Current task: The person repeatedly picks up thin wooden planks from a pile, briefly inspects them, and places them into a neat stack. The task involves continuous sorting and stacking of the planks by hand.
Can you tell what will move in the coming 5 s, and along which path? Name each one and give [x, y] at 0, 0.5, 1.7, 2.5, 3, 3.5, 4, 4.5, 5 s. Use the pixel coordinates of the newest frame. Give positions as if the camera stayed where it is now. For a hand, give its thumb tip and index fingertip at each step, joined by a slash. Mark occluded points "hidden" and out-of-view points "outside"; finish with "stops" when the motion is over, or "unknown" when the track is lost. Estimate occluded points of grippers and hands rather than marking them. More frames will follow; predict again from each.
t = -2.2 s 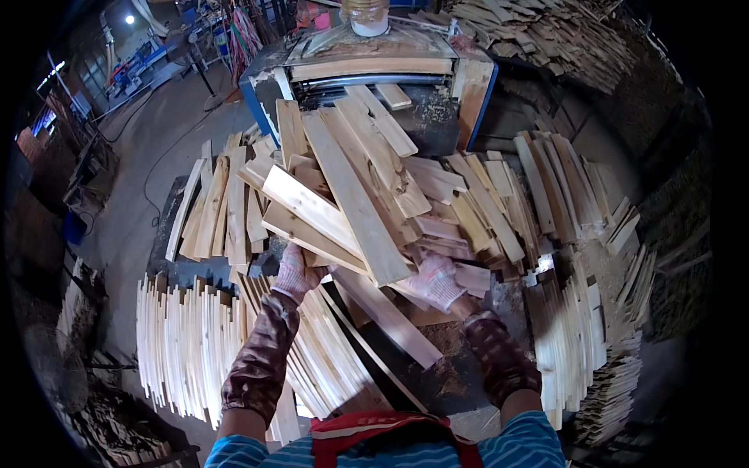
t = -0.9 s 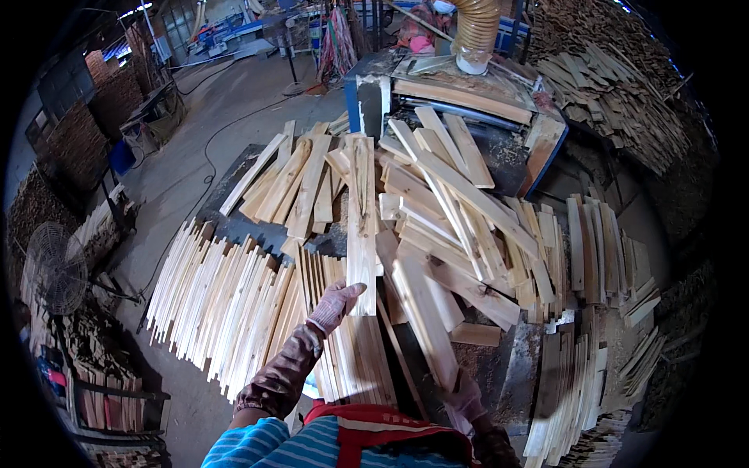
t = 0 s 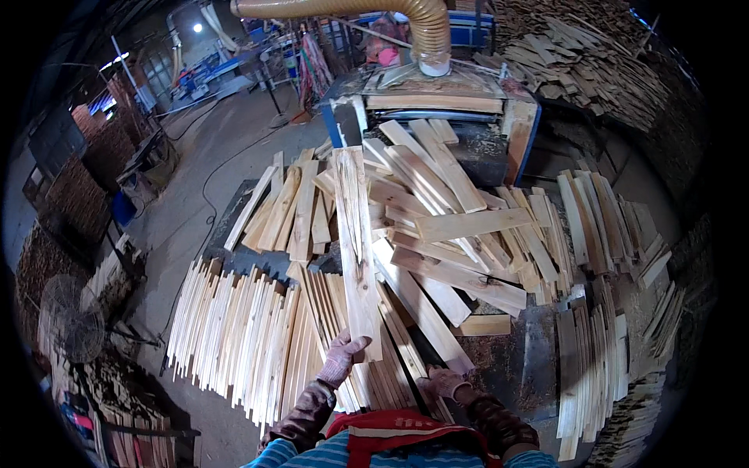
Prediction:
knotty wooden plank with dark streaks: [357, 252] [423, 272] [435, 220] [467, 359] [429, 369] [430, 325] [425, 331] [423, 319] [385, 353]
long smooth pale plank: [474, 223] [474, 223] [482, 257] [443, 276] [434, 283] [380, 298] [297, 337] [294, 344] [295, 355]
left hand: [364, 339]/[366, 329] [419, 358]/[423, 346] [428, 324]/[408, 316] [398, 349]/[407, 359] [377, 364]/[391, 379] [385, 349]/[403, 349] [312, 384]/[312, 377] [307, 390]/[290, 381] [330, 351]/[335, 350]
right hand: [418, 380]/[432, 372] [434, 314]/[429, 301] [443, 284]/[460, 261] [494, 437]/[508, 419] [451, 395]/[453, 386] [454, 350]/[456, 349] [472, 365]/[469, 367] [462, 344]/[468, 350] [431, 364]/[433, 363]

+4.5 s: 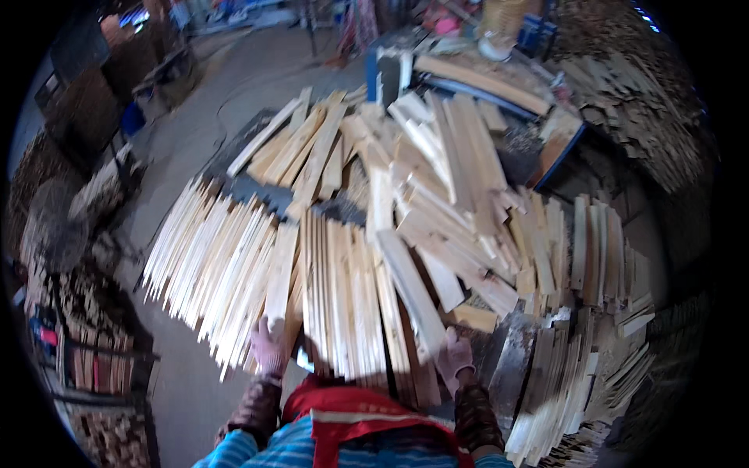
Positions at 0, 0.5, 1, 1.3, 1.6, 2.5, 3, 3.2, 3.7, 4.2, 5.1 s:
knotty wooden plank with dark streaks: [412, 292] [367, 317] [376, 304] [380, 309] [381, 349] [398, 339] hidden hidden hidden hidden hidden
long smooth pale plank: [279, 287] [280, 303] stops
bundle of thin wooden planks: [345, 298] [348, 291] [354, 291] [359, 307] [356, 328] [369, 357] [374, 358] [370, 353] [408, 365] [510, 339] [438, 348]
left hand: [280, 337]/[265, 324] [312, 302]/[317, 301] [312, 306]/[311, 305] [312, 309]/[317, 308] [320, 343]/[320, 341] [335, 342]/[323, 337] [338, 350]/[328, 333] [330, 353]/[321, 338] [369, 381]/[365, 374] [448, 363]/[445, 336] [405, 428]/[391, 402]
right hand: [445, 329]/[447, 337] [408, 341]/[410, 339] [397, 329]/[393, 319] [395, 333]/[391, 324] [394, 377]/[392, 367] [392, 378]/[419, 358] [415, 359]/[435, 348] [408, 363]/[419, 350] [445, 390]/[450, 377] [536, 411]/[553, 384] [461, 386]/[463, 348]

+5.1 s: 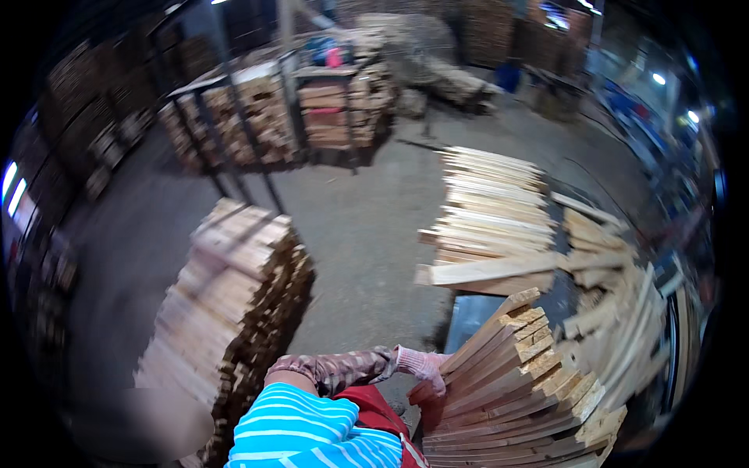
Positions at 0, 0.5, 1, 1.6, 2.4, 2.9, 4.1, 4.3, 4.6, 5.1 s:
long smooth pale plank: [494, 271] [494, 271] [494, 271] [494, 271] [494, 271] [493, 264] [521, 266] [515, 269] [522, 279] [522, 279]
bundle of thin wooden planks: [521, 392] [348, 320] [221, 310] [221, 295] [221, 295] hidden hidden hidden hidden hidden
tan wooden plank: hidden hidden hidden hidden [525, 416] [525, 416] [525, 416] [525, 416] [525, 416] [519, 429]
left hand: [438, 394]/[457, 375] [277, 369]/[286, 355] [200, 341]/[209, 343] [215, 323]/[220, 326] [374, 283]/[368, 280] [427, 269]/[427, 276] [454, 259]/[468, 238] [451, 266]/[470, 246] [448, 268]/[468, 248] [486, 362]/[508, 336]
right hand: [499, 422]/[531, 408] [355, 377]/[372, 343] [196, 270]/[212, 271] [299, 370]/[312, 374] [432, 338]/[431, 346] [465, 270]/[486, 290] [475, 263]/[476, 274] [473, 278]/[470, 283] [452, 423]/[455, 420] outside

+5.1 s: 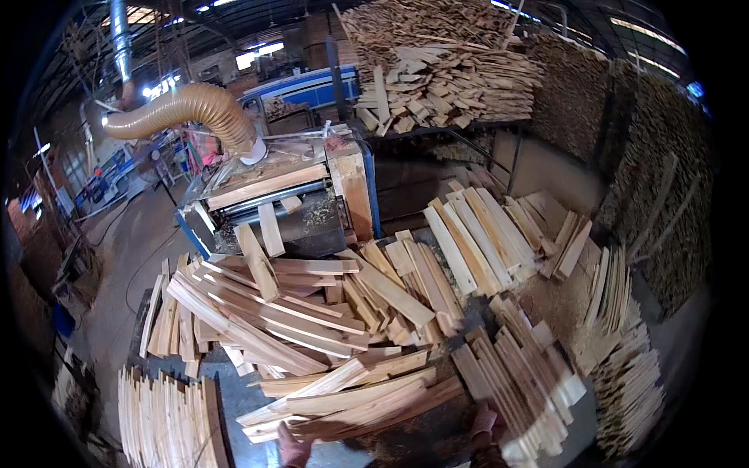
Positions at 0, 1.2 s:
left hand: [303, 441]/[271, 426] [298, 414]/[297, 407]
right hand: [482, 400]/[476, 402] [361, 388]/[370, 373]

